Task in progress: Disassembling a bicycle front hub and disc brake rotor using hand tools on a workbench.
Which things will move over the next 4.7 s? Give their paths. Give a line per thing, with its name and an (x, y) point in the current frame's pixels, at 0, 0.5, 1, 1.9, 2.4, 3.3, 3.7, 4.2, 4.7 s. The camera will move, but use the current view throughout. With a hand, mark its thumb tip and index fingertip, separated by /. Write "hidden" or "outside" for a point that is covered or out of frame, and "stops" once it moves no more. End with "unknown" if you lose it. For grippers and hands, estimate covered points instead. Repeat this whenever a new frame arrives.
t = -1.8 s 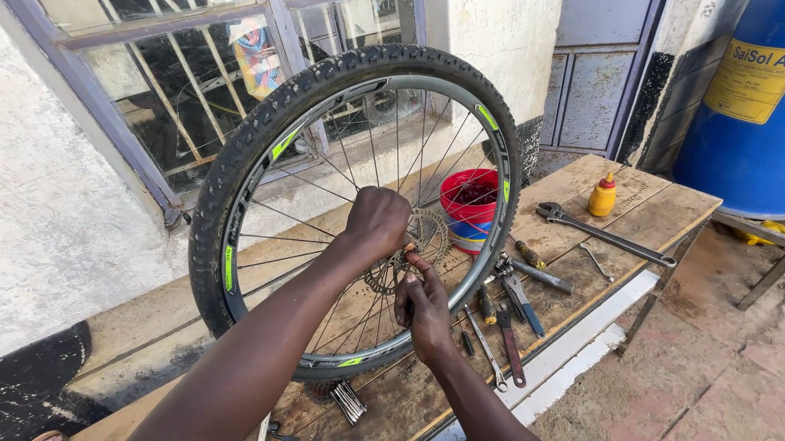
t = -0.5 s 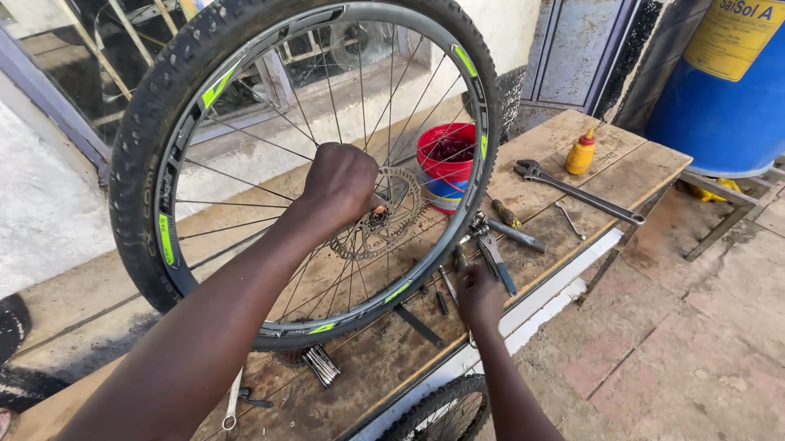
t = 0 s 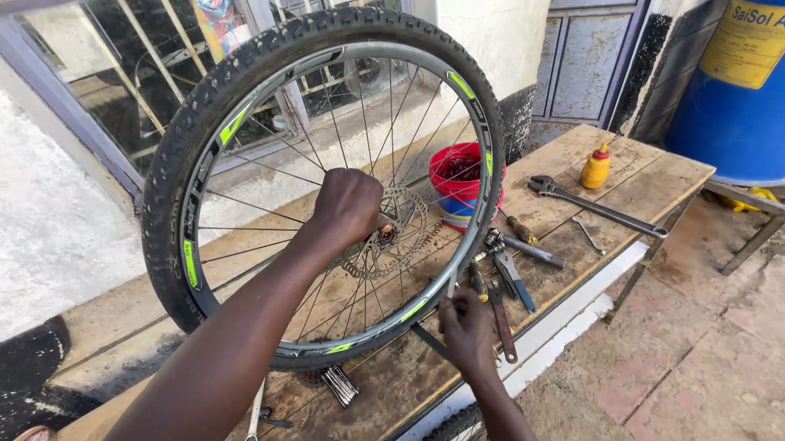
bicycle wheel with disc rotor: (334, 196) (335, 196) (333, 197) (331, 196) (283, 184) (280, 209) (285, 205) (298, 206) (295, 211)
short thin metal rod: (451, 288) (392, 259) (393, 256) (420, 271) (434, 289) stops
left hand: (377, 223)/(361, 212) (375, 221)/(362, 213) (378, 222)/(364, 213) (375, 222)/(365, 211) (344, 207)/(318, 201) (350, 207)/(326, 208) (348, 205)/(335, 205) (351, 221)/(332, 215) (353, 222)/(336, 213)
right hand: (447, 305)/(445, 304) (395, 278)/(393, 275) (396, 272)/(393, 273) (433, 288)/(428, 285) (460, 321)/(470, 315) (422, 333)/(425, 326) (503, 187)/(502, 180) (508, 153)/(497, 157) (509, 155)/(495, 158)

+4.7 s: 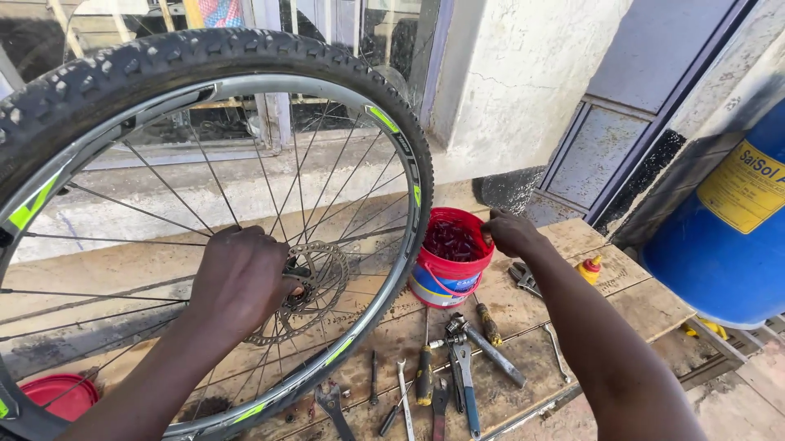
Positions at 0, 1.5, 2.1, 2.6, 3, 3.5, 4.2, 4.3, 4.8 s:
bicycle wheel with disc rotor: (215, 260) (203, 250) (210, 245) (209, 248) (206, 245) (209, 248) (218, 248) stops
left hand: (289, 290)/(271, 273) (265, 276)/(238, 255) (268, 272)/(249, 255) stops
right hand: (498, 240)/(482, 237) (292, 322)/(284, 292) (295, 312)/(281, 292) (288, 316)/(278, 295) (286, 313)/(274, 292) (294, 327)/(291, 293) (290, 327)/(282, 284) (293, 325)/(282, 283) (295, 322)/(283, 283)

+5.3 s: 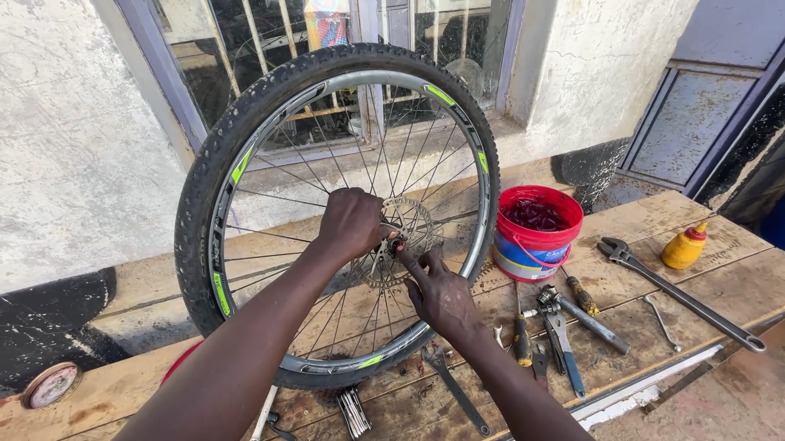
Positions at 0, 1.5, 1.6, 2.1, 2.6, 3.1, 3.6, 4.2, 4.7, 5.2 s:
bicycle wheel with disc rotor: (348, 220) (338, 226) stops
left hand: (387, 237)/(368, 224) (374, 226)/(355, 220) (374, 226)/(355, 221) (371, 226)/(356, 221) (372, 228)/(354, 221) (359, 225)/(352, 219) (371, 229)/(353, 222) (359, 227)/(351, 218) (358, 226)/(352, 218) (367, 228)/(353, 220)
right hand: (409, 280)/(398, 252) (394, 277)/(400, 250) (390, 274)/(395, 247) (380, 272)/(392, 242) (355, 274)/(387, 243) (362, 253)/(376, 243) (393, 263)/(389, 247) (375, 257)/(377, 241) (378, 259)/(378, 244) (380, 274)/(378, 254)

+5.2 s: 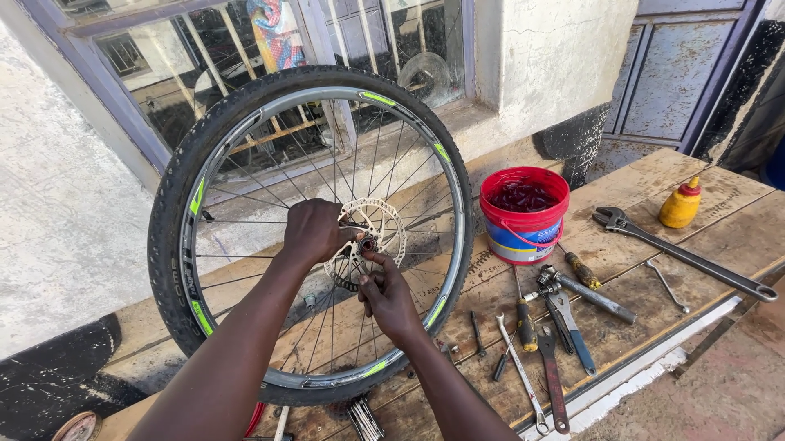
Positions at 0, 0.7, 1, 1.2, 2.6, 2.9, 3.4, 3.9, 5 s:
bicycle wheel with disc rotor: (319, 238) (301, 242) (307, 239) (311, 239) (304, 240) (304, 237) (284, 250) (292, 247) (282, 239)
left hand: (349, 232)/(336, 227) (334, 254)/(315, 247) (341, 261)/(313, 254) (346, 261)/(317, 258) (332, 258)/(317, 250) (332, 263)/(309, 252) (331, 263)/(300, 263) (335, 261)/(307, 263) (328, 255)/(312, 249)
right hand: (368, 275)/(364, 256) (359, 301)/(358, 268) (345, 315)/(349, 272) (350, 315)/(353, 272) (346, 317)/(347, 292) (345, 324)/(352, 286) (537, 209)/(538, 194) (506, 195)/(492, 195) (468, 279)/(463, 272)

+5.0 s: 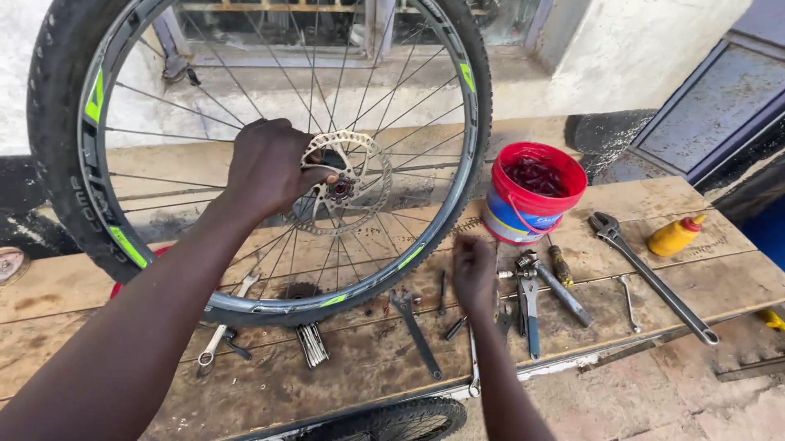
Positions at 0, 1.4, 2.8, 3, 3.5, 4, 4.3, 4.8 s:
bicycle wheel with disc rotor: (280, 141) (263, 147) (273, 143) (266, 142) (225, 149) (189, 157) (186, 156) (169, 158)
left hand: (327, 177)/(310, 164) (338, 175)/(301, 164) (330, 181)/(297, 168) (306, 181)/(289, 167) (226, 187)/(211, 173) (184, 188)/(175, 179) (185, 189)/(174, 179) (180, 192)/(160, 189)
right hand: (461, 248)/(457, 239) (390, 349)/(402, 321) (366, 261)/(366, 233) (333, 238)/(336, 204) (250, 247)/(264, 205) (190, 250)/(212, 206) (170, 251)/(207, 206) (162, 242)/(198, 204)

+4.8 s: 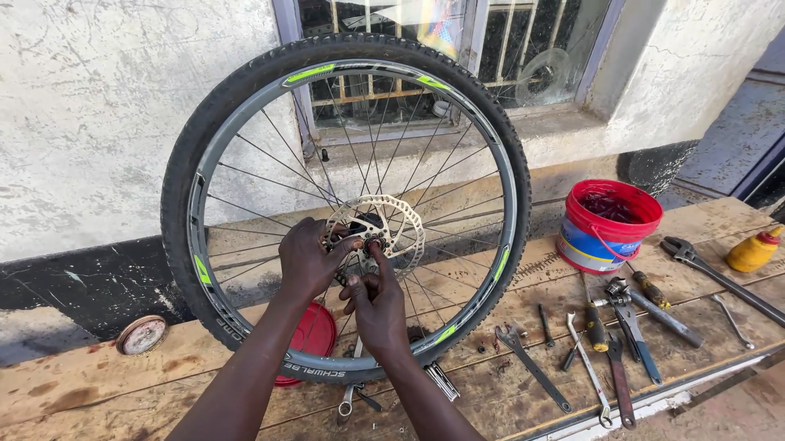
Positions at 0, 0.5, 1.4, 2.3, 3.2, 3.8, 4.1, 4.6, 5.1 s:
bicycle wheel with disc rotor: (351, 211) (342, 208) (392, 173) (398, 185) (377, 189) stops
left hand: (362, 237)/(340, 237) (361, 250)/(338, 245) (436, 229)/(411, 238) (430, 247)/(407, 252) (407, 252)/(388, 258) stops
right hand: (359, 277)/(375, 245) (419, 281)/(417, 262) (472, 364)/(462, 348) (471, 298)/(471, 275) (414, 282)/(427, 242) (414, 273)/(425, 239) (419, 266)/(419, 241) (420, 275)/(422, 244) (424, 266)/(421, 245)

